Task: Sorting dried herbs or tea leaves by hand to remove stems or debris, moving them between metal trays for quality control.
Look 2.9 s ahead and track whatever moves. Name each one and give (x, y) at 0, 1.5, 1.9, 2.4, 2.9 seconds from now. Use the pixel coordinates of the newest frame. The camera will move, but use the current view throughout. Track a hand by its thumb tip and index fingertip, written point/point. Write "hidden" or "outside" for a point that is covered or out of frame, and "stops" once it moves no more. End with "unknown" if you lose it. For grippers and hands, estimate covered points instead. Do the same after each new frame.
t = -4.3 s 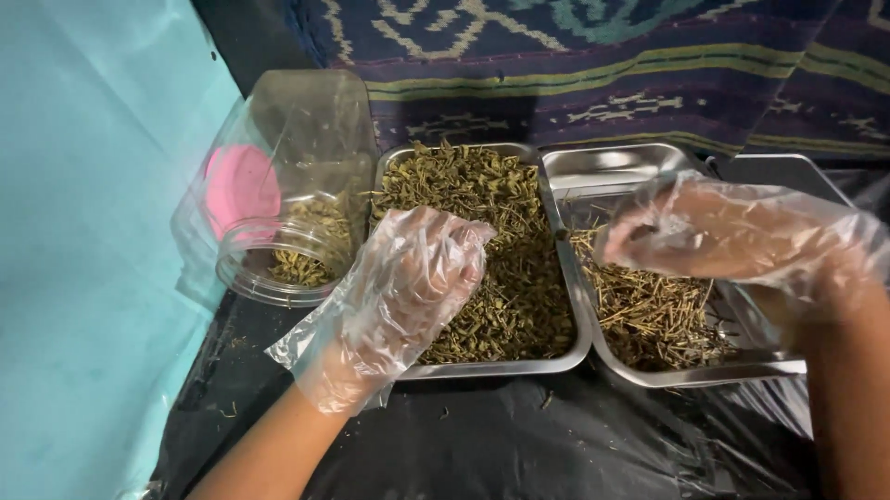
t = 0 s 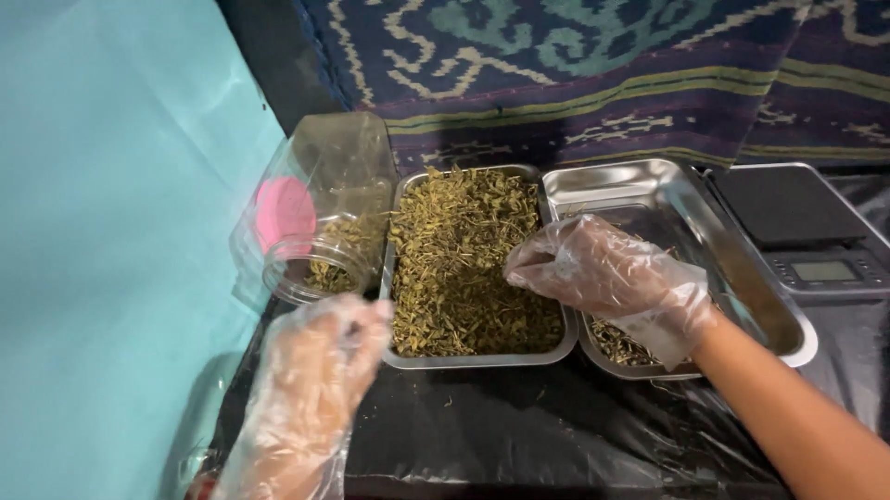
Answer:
left hand: (389, 313)/(379, 321) (493, 305)/(500, 291) (502, 319)/(520, 302) (500, 297)/(505, 283) (511, 300)/(514, 286)
right hand: (516, 276)/(513, 272) (554, 334)/(547, 323) (532, 306)/(528, 302) (536, 287)/(526, 278) (541, 284)/(520, 265)

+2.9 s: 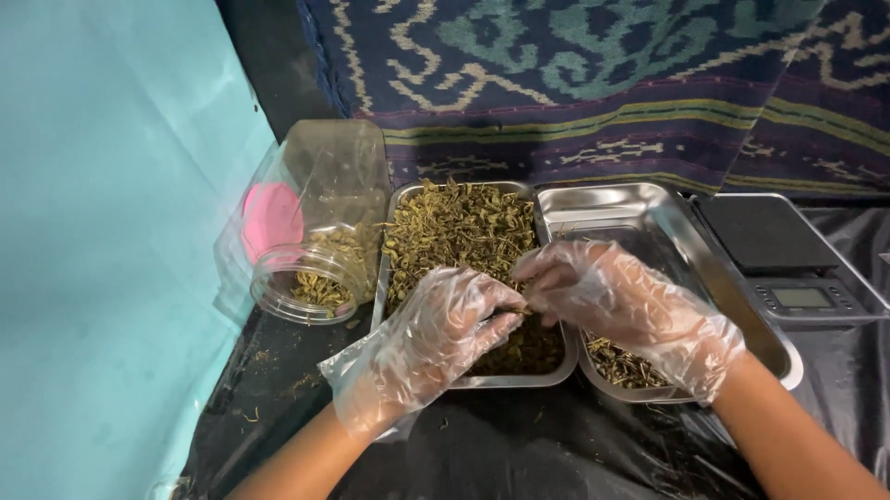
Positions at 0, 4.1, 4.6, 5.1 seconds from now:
left hand: (515, 315)/(518, 301) (445, 263)/(482, 252) (452, 251)/(483, 249) (428, 252)/(479, 243)
right hand: (543, 299)/(520, 279) (527, 304)/(509, 294) (526, 340)/(512, 331) (529, 288)/(466, 291)

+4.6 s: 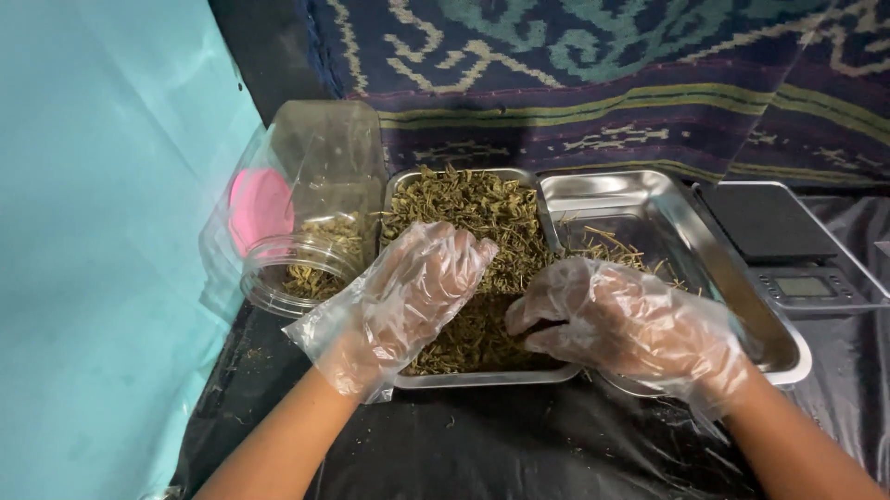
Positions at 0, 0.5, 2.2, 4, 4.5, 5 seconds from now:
dried herb sprig: hidden hidden hidden hidden (497, 291) (519, 282)
left hand: (452, 246)/(488, 245) (427, 247)/(484, 239) (466, 283)/(490, 246) (415, 258)/(439, 242) (470, 285)/(482, 268) (404, 329)/(450, 305)
right hand: (532, 340)/(516, 329) (532, 284)/(467, 288) (561, 270)/(550, 237) (586, 268)/(518, 288) (544, 298)/(514, 297) (555, 253)/(561, 241)

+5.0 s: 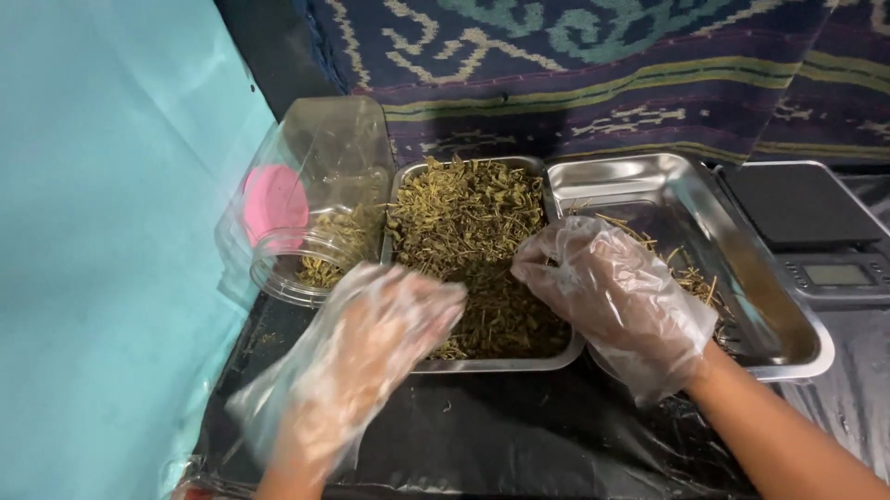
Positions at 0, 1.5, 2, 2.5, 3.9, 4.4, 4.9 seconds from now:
dried herb sprig: (516, 272) (492, 283) (495, 287) (497, 283) (494, 268) hidden hidden
left hand: (406, 319)/(450, 296) (390, 309)/(457, 307) (494, 304)/(487, 292) (310, 286)/(345, 294) (485, 272)/(484, 257) (466, 248)/(475, 259) (469, 254)/(483, 255)
right hand: (554, 243)/(556, 231) (547, 266)/(496, 283) (546, 295)/(509, 282) (525, 302)/(500, 282) (512, 272)/(499, 258) (586, 243)/(598, 222) (529, 297)/(522, 291)

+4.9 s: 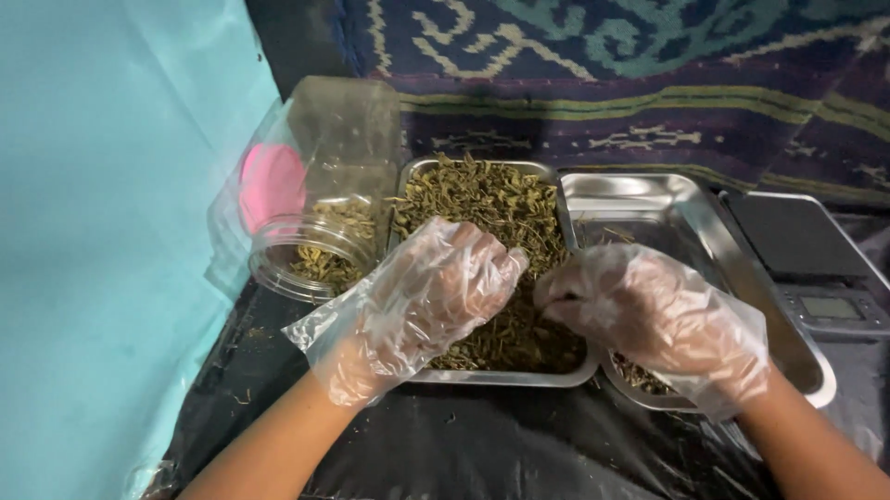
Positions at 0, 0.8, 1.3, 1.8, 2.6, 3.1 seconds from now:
left hand: (493, 261)/(508, 263) (518, 281)/(526, 275) (498, 281)/(506, 262) (482, 297)/(528, 290) (324, 344)/(344, 284) (471, 333)/(535, 312)
right hand: (551, 310)/(540, 303) (555, 288)/(551, 285) (613, 259)/(571, 263) (615, 258)/(547, 284) (562, 292)/(547, 284) (581, 295)/(538, 276)

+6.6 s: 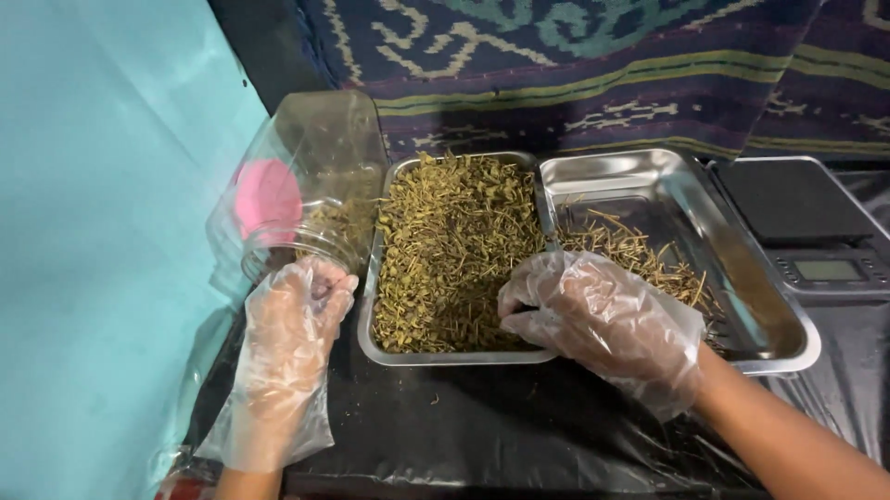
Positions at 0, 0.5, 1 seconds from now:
left hand: (304, 274)/(353, 289) (267, 266)/(336, 281) (462, 332)/(459, 293)
right hand: (512, 320)/(505, 315) (517, 319)/(512, 307) (538, 296)/(509, 295)

